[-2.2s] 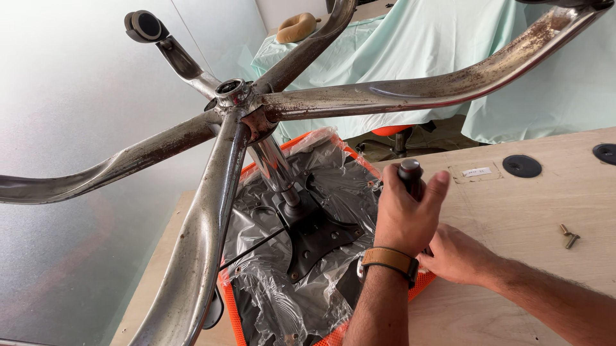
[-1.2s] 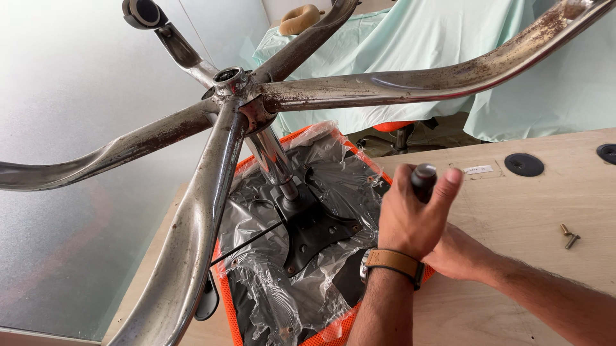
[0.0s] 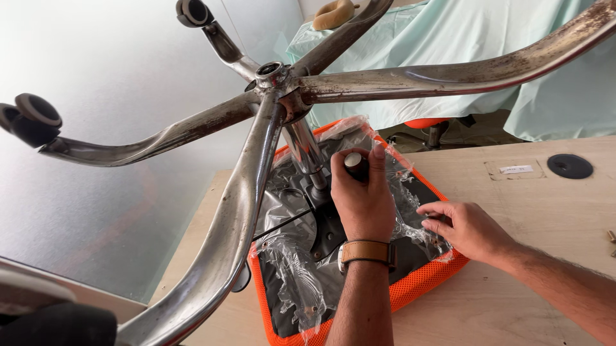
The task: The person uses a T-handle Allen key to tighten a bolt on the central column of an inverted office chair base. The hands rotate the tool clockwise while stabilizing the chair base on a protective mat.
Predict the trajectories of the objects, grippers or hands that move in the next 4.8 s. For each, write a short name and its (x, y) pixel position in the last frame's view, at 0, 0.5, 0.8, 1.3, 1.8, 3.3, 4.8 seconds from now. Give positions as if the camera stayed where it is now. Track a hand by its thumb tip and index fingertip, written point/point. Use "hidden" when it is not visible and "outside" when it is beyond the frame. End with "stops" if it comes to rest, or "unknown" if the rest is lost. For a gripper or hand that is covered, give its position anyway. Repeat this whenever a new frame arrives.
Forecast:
black and red screwdriver with silver cap: (356, 166) (338, 186) (334, 192) (332, 194) (329, 195) (364, 169) (348, 170)
left hand: (380, 146)/(369, 159) (351, 177)/(348, 179) (346, 185)/(340, 191) (346, 187)/(339, 192) (345, 189)/(338, 193) (386, 167)/(367, 154) (368, 165)/(343, 153)
right hand: (422, 223)/(422, 214) (404, 212)/(399, 201) (397, 217)/(389, 207) (387, 210)/(383, 199) (385, 212)/(377, 200) (387, 221)/(389, 211) (383, 220)/(383, 208)

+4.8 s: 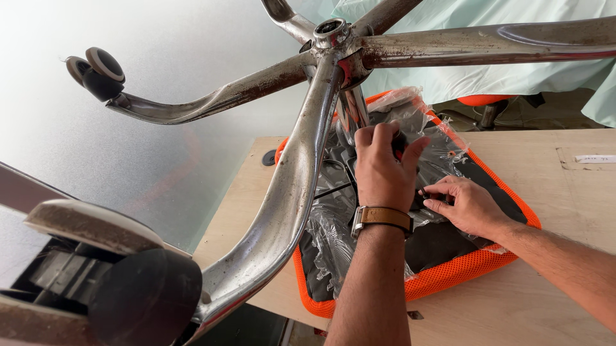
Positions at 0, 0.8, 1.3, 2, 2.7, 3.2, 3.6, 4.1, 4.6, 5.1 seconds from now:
black and red screwdriver with silver cap: (399, 147) (411, 133) (421, 133) (418, 138) (415, 138) (403, 142) (402, 140) (404, 138) (407, 137) (414, 138)
left hand: (422, 143)/(395, 129) (417, 130)/(406, 98) (425, 131)/(413, 105) (421, 139)/(418, 113) (434, 135)/(411, 110) (429, 132)/(398, 129) (418, 125)/(392, 106) (425, 128)/(400, 113) (424, 132)/(404, 116) (429, 134)/(409, 122)

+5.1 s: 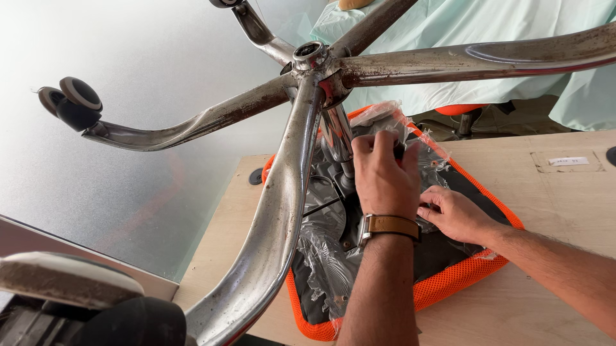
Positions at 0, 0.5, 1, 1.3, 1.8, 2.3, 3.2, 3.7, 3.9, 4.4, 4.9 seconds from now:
black and red screwdriver with silver cap: (398, 152) (380, 163) (394, 153) (397, 155) (399, 153) (409, 156) (407, 153) (399, 160) (389, 161) (399, 155) (386, 158)
left hand: (413, 148)/(393, 138) (391, 152)/(376, 139) (403, 151)/(390, 140) (408, 151)/(396, 136) (414, 151)/(394, 130) (433, 157)/(399, 133) (421, 155)/(400, 130) (411, 154)/(389, 132) (393, 156)/(383, 135) (400, 155)/(398, 129) (387, 160)/(376, 132)

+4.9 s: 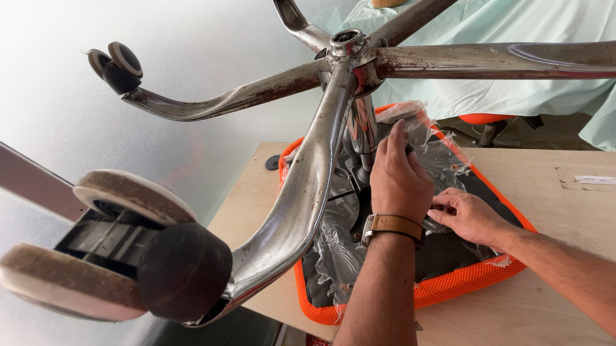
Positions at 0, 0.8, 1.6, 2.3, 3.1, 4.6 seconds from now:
black and red screwdriver with silver cap: (408, 151) (409, 158) (412, 155) (423, 149) stops
left hand: (409, 153)/(402, 123) (429, 154)/(407, 146) (419, 149)/(407, 126) (430, 151)/(417, 128) (420, 152)/(416, 128) (422, 151)/(418, 127)
right hand: (430, 214)/(427, 209) (430, 214)/(426, 205) (434, 217)/(429, 204) (436, 217)/(434, 215) (436, 216)/(434, 213) (437, 219)/(437, 219)

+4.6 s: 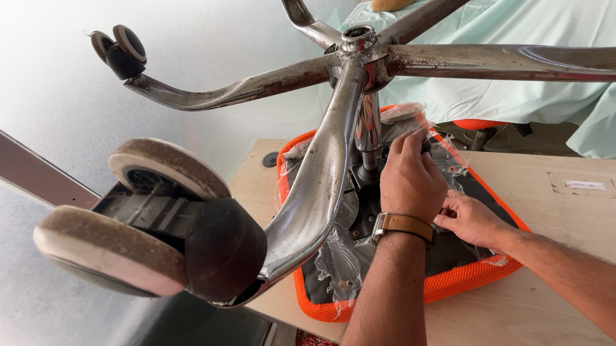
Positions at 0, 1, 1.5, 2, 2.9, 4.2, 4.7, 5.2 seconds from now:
black and red screwdriver with silver cap: (425, 149) (428, 153) (431, 150) (432, 144) (423, 151) (432, 145) (420, 138) (422, 134)
left hand: (427, 150)/(423, 125) (431, 153)/(431, 135) (435, 152)/(436, 134) (431, 146)/(429, 124) (432, 158)/(412, 127) (442, 147)/(428, 135) (423, 139)/(419, 124) (429, 136)/(420, 117)
right hand: (434, 219)/(434, 219) (435, 218)/(441, 213) (435, 218)/(441, 213) (435, 218)/(438, 214) (435, 219)/(438, 222) (434, 218)/(431, 211) (434, 213)/(435, 206) (434, 210)/(430, 202)

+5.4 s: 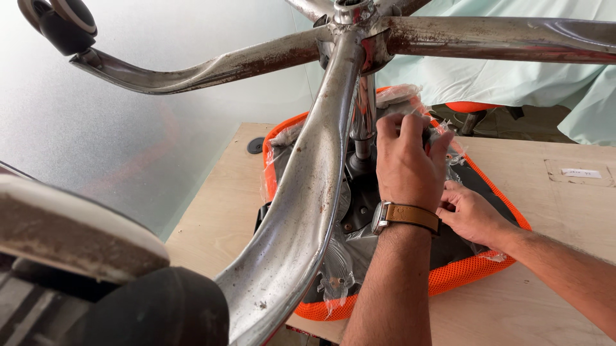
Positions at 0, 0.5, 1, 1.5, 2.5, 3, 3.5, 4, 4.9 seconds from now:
black and red screwdriver with silver cap: (427, 137) (422, 143) (435, 143) (423, 155) (421, 161) (435, 158) (423, 158) (412, 155) (429, 156)
left hand: (445, 137)/(424, 124) (434, 138)/(419, 115) (446, 141)/(430, 118) (426, 156)/(422, 130) (430, 157)/(418, 136) (428, 163)/(433, 128) (423, 160)/(418, 133) (420, 151)/(409, 121) (441, 154)/(425, 122)
right hand: (430, 209)/(427, 209) (429, 212)/(428, 212) (429, 215)/(424, 209) (428, 224)/(428, 221) (428, 218)/(426, 214) (428, 223)/(431, 222) (429, 224)/(424, 210) (427, 220)/(424, 207) (430, 220)/(428, 221)

